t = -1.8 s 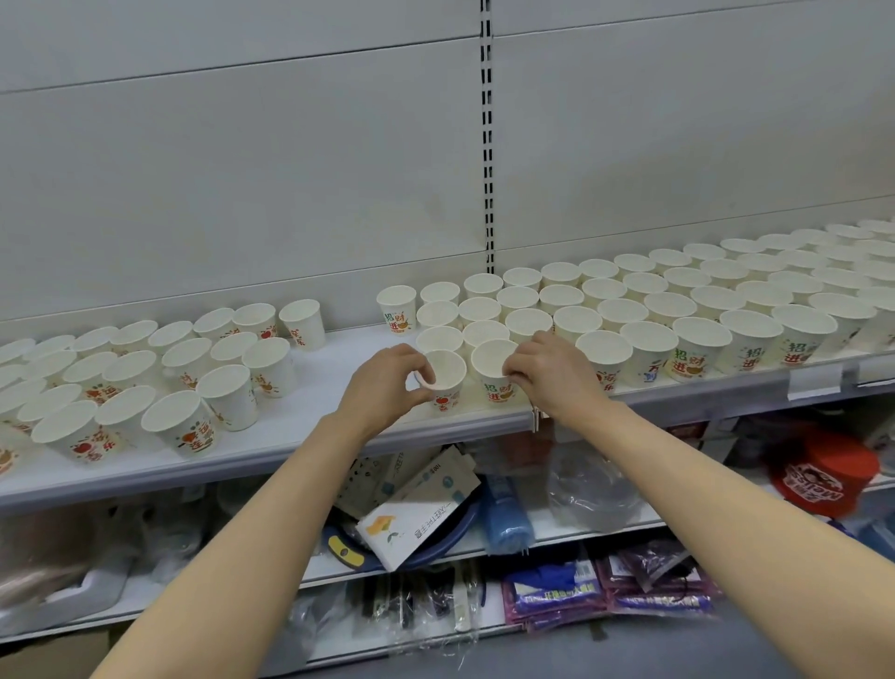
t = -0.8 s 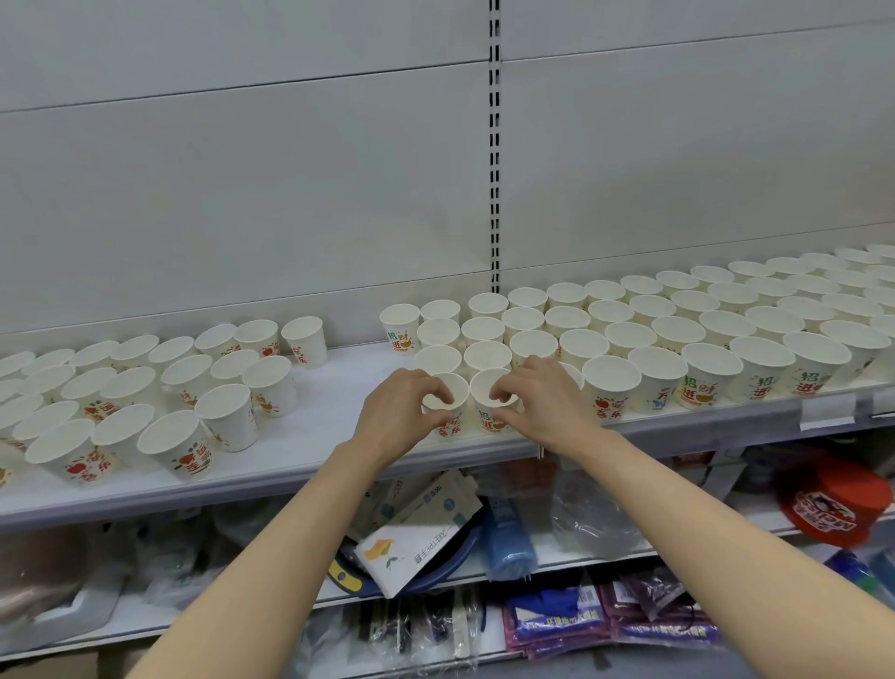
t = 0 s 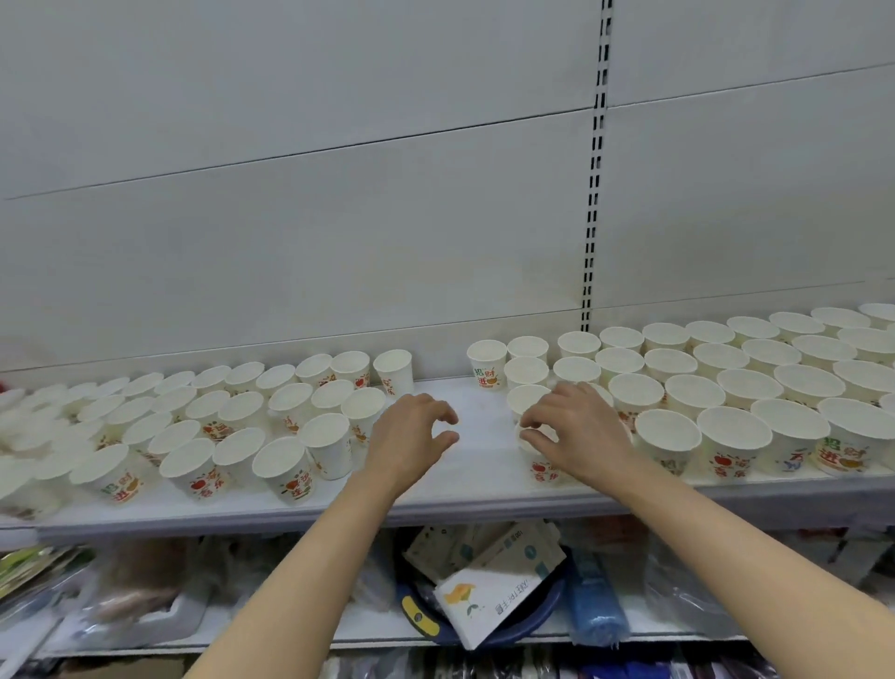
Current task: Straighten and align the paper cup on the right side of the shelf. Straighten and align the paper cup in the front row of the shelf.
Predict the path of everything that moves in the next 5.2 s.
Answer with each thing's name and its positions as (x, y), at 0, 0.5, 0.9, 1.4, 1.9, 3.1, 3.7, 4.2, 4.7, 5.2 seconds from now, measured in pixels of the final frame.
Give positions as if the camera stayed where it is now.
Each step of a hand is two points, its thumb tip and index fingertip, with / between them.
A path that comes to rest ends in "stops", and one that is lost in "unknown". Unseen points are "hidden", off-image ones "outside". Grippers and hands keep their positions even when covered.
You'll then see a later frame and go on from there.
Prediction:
white printed paper cup: (394, 372) (394, 372) (391, 369) (465, 383) (475, 382) stops
white printed paper cup: (351, 368) (351, 368) (361, 370) (432, 367) (455, 367) (444, 359) stops
white printed paper cup: (364, 412) (364, 412) (364, 412) (364, 412) (364, 412) (321, 380) (338, 393) (419, 425) (427, 406) (434, 395)
white printed paper cup: (327, 444) (327, 444) (327, 444) (327, 444) (327, 444) (327, 444) (394, 436) (478, 431) (478, 428) (474, 414)
left hand: (459, 425)/(457, 415) (362, 396)/(364, 397) (339, 363)/(337, 364) (416, 355)/(421, 356) (441, 369)/(450, 362) (302, 372)/(312, 371) (326, 388)/(331, 385) (418, 421)/(424, 405) (419, 410)/(420, 406) (425, 392)/(427, 389)
right hand: (520, 434)/(527, 428) (419, 401)/(416, 397) (402, 384)/(399, 382) (480, 397)/(476, 394) (489, 403)/(487, 393) (338, 447)/(337, 430) (384, 438)/(390, 436) (476, 426)/(476, 419) (475, 434)/(481, 433) (473, 430)/(478, 428)

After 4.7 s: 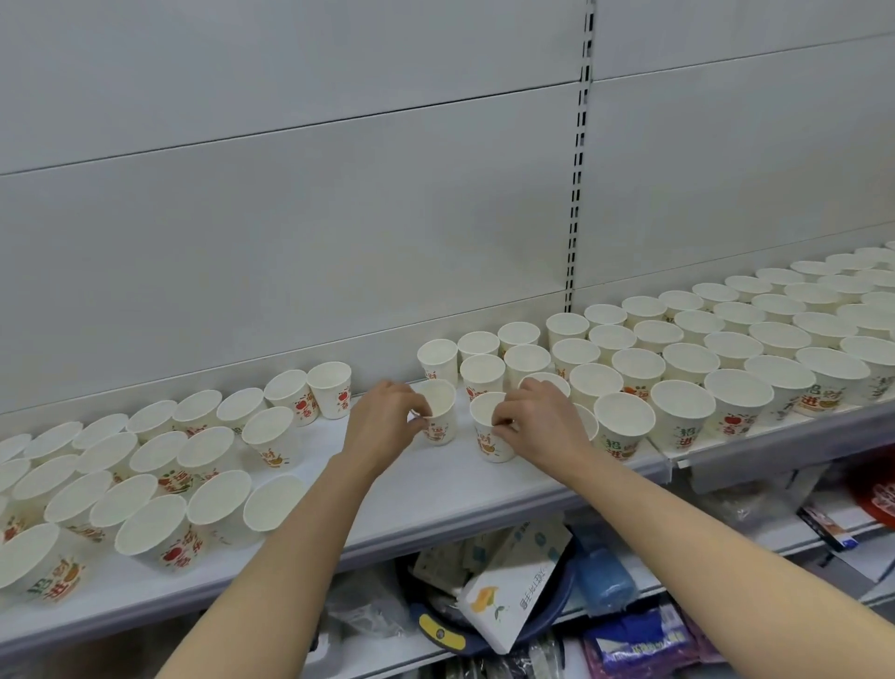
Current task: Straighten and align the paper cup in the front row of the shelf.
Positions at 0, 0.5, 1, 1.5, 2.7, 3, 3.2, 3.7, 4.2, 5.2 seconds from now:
white printed paper cup: (435, 410) (437, 397) (437, 386) stops
white printed paper cup: (492, 426) (484, 411) (487, 411) (495, 400) stops
white printed paper cup: (274, 505) (274, 505) (274, 505) (288, 481) (431, 435) (448, 435) (451, 432) (454, 428) (456, 428) (434, 431)
white printed paper cup: (330, 388) (330, 388) (330, 388) (330, 388) (499, 447) (515, 449) (518, 448) (516, 450) (512, 449) (569, 420)
white printed paper cup: (221, 507) (221, 507) (221, 507) (221, 507) (221, 507) (221, 507) (221, 507) (221, 507) (221, 507) (201, 470)
left hand: (429, 416)/(428, 412) (427, 396)/(428, 393) (425, 403)/(426, 385) (281, 531)/(273, 516) (428, 433)/(429, 431) (443, 439)/(447, 430) (443, 433)/(446, 431) (446, 433)/(445, 430) (453, 431)/(444, 426) (185, 477)/(178, 480)
right hand: (497, 433)/(505, 431) (492, 429)/(499, 426) (487, 415)/(493, 408) (374, 423)/(372, 415) (514, 456)/(515, 452) (524, 454)/(525, 450) (525, 456)/(525, 448) (526, 470)/(526, 448) (519, 466)/(521, 457) (294, 454)/(288, 440)

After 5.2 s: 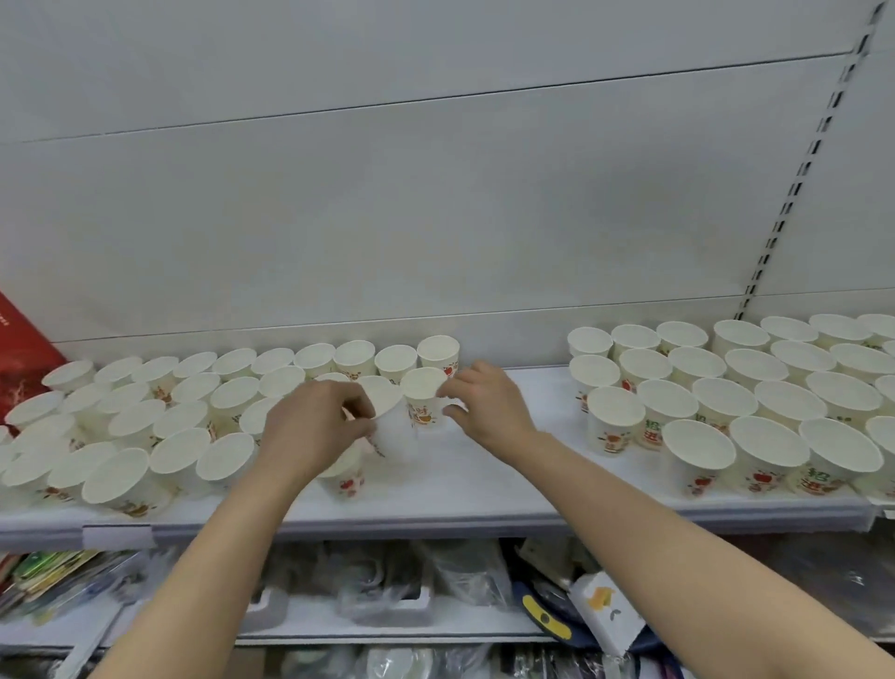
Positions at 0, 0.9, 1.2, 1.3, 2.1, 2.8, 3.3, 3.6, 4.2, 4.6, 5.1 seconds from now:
white printed paper cup: (424, 395) (538, 356) (538, 347) stops
white printed paper cup: (378, 414) (488, 398) (499, 388) (503, 390) (528, 390) (541, 377) stops
white printed paper cup: (438, 353) (438, 353) (438, 353) (438, 353) (438, 353) (438, 353) (447, 361) (473, 358) (480, 350) stops
white printed paper cup: (367, 398) (367, 398) (367, 398) (367, 398) (367, 398) (367, 398) (367, 398) (367, 398) (367, 398) (371, 384) (385, 361)
white printed paper cup: (396, 361) (396, 361) (396, 361) (396, 361) (396, 361) (396, 361) (396, 361) (396, 361) (396, 361) (396, 367) (434, 389)
left hand: (370, 418)/(367, 420) (485, 383)/(492, 383) (488, 380)/(496, 377) (490, 375)/(496, 370) (530, 369)/(534, 370) (521, 347)/(526, 336) (445, 355)/(446, 357) (463, 356)/(467, 358) (387, 384)/(378, 375) (361, 385)/(363, 384) (382, 362)/(384, 361)
right hand: (452, 416)/(448, 402) (555, 351)/(554, 356) (534, 346)/(531, 347) (523, 365)/(521, 363) (546, 379)/(547, 373) (574, 386)/(568, 384) (547, 395)/(548, 388) (550, 393)/(551, 391) (502, 372)/(507, 372) (413, 377)/(407, 363) (443, 392)/(442, 391)

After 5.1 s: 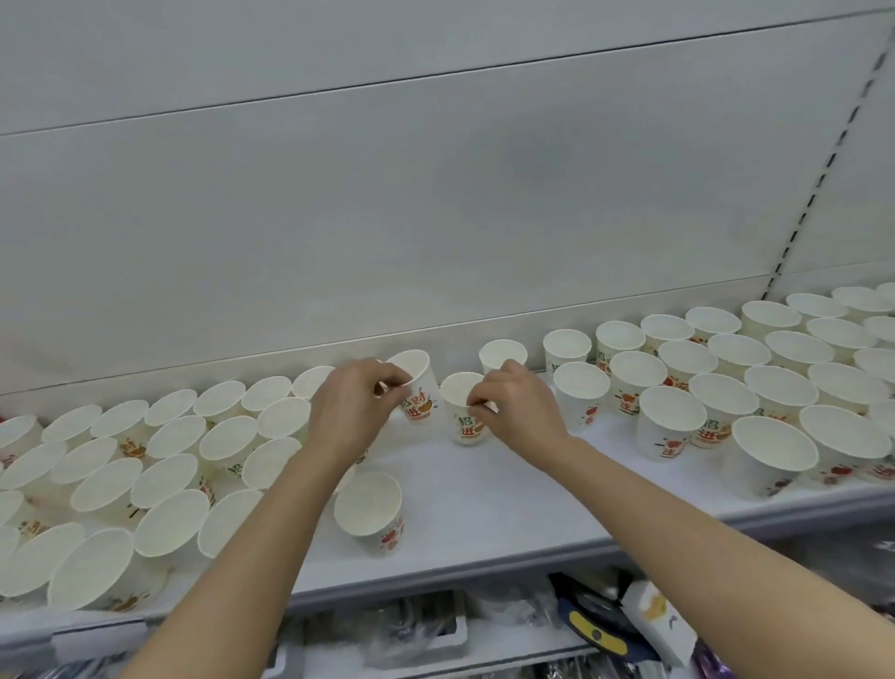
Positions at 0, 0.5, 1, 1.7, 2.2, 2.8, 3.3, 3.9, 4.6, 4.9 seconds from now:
white printed paper cup: (636, 379) (636, 379) (636, 379) (627, 371) (620, 369) (636, 373) stops
white printed paper cup: (413, 384) (520, 405) (520, 395) stops
white printed paper cup: (466, 407) (587, 441) (616, 445) (618, 424) stops
white printed paper cup: (371, 511) (371, 511) (371, 511) (371, 511) (371, 511) (371, 511) (371, 511) (473, 504) (717, 475) (713, 471)
white printed paper cup: hidden (245, 530) (245, 530) (245, 530) (245, 530) (249, 535) (252, 539) (384, 540) (647, 474) (651, 481)
left hand: (409, 385)/(412, 384) (517, 398)/(518, 395) (587, 401)/(581, 396) (614, 438)/(606, 428) (611, 435)/(606, 426) (339, 539)/(329, 515) (244, 541)/(240, 540) (372, 545)/(369, 550) (644, 482)/(633, 480) (649, 484)/(638, 483)
right hand: (478, 410)/(478, 409) (592, 448)/(596, 442) (617, 454)/(621, 446) (629, 372)/(637, 376) (613, 371)/(625, 381) (632, 451)/(644, 450) (432, 539)/(428, 514) (476, 529)/(478, 521) (719, 487)/(719, 479) (709, 482)/(708, 475)

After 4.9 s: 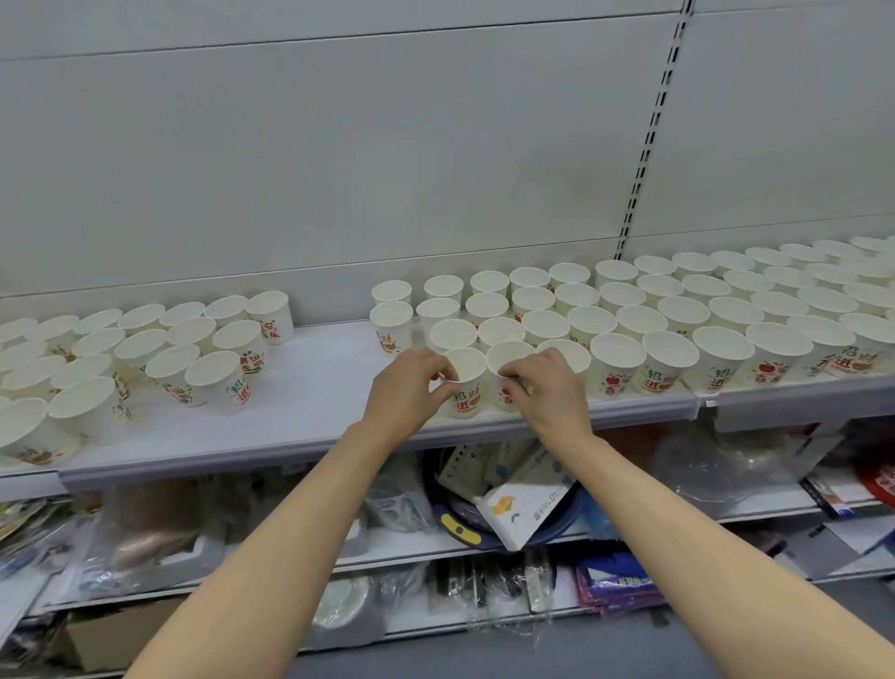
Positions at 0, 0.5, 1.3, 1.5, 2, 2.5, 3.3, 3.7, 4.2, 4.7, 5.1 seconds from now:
white printed paper cup: (218, 381) (218, 381) (218, 381) (207, 373) (184, 386) (309, 378) (374, 378) (388, 387) (386, 384) (363, 376) (363, 376)
white printed paper cup: (240, 346) (240, 346) (240, 346) (240, 346) (244, 350) (385, 359) (378, 345) stops
left hand: (459, 382)/(453, 382) (465, 391)/(454, 389) (201, 397)/(194, 375) (191, 388)/(187, 385) (164, 405)/(162, 398) (296, 378)/(297, 372) (207, 364)/(194, 337) (169, 381)/(171, 377) (178, 378)/(174, 371) (169, 377)/(168, 377) (177, 398)/(173, 388)
right hand: (505, 382)/(505, 377) (509, 388)/(513, 382) (350, 405)/(351, 405) (285, 381)/(282, 376) (257, 359)/(256, 359) (395, 364)/(394, 363) (388, 377)/(389, 371) (403, 395)/(405, 392) (392, 392)/(397, 378) (272, 329)/(271, 323) (280, 331)/(273, 327)

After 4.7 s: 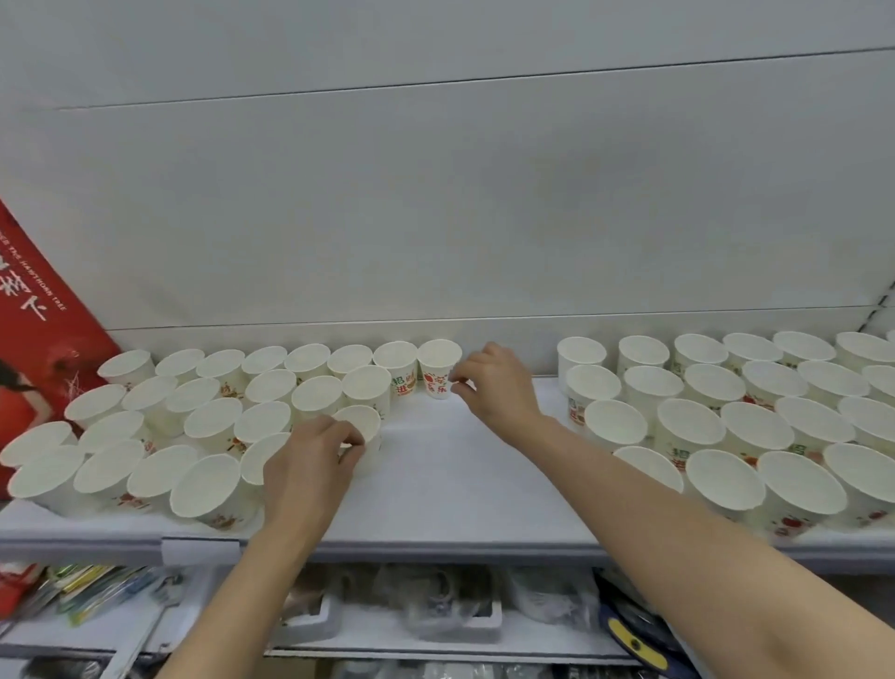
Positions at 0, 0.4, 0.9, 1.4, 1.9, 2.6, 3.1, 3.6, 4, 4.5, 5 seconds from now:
white printed paper cup: (358, 434) (371, 431) (478, 369) (489, 372) (488, 364) stops
white printed paper cup: (439, 365) (435, 373) (528, 367) (530, 370) (535, 363) stops
white printed paper cup: (263, 461) (263, 461) (263, 461) (263, 461) (287, 459) (305, 439) (473, 405) (484, 405) (474, 410) (484, 407) (495, 406)
white printed paper cup: (368, 388) (368, 388) (368, 388) (368, 388) (368, 388) (375, 393) (533, 405) (541, 409) stops
left hand: (358, 442)/(358, 443) (358, 464)/(358, 454) (477, 368)/(477, 370) (487, 378)/(488, 360) (292, 466)/(275, 449) (303, 463)/(297, 466) (468, 408)/(469, 407) (499, 420)/(496, 402) (466, 428)/(474, 407) (478, 403)/(477, 401) (492, 409)/(490, 405)
right hand: (460, 391)/(460, 385) (454, 388)/(449, 384) (549, 368)/(539, 369) (557, 382)/(548, 380) (435, 421)/(434, 421) (385, 415)/(388, 410) (539, 419)/(542, 415) (558, 413)/(550, 411) (571, 409)/(564, 413) (564, 410)/(557, 411) (567, 417)/(563, 417)

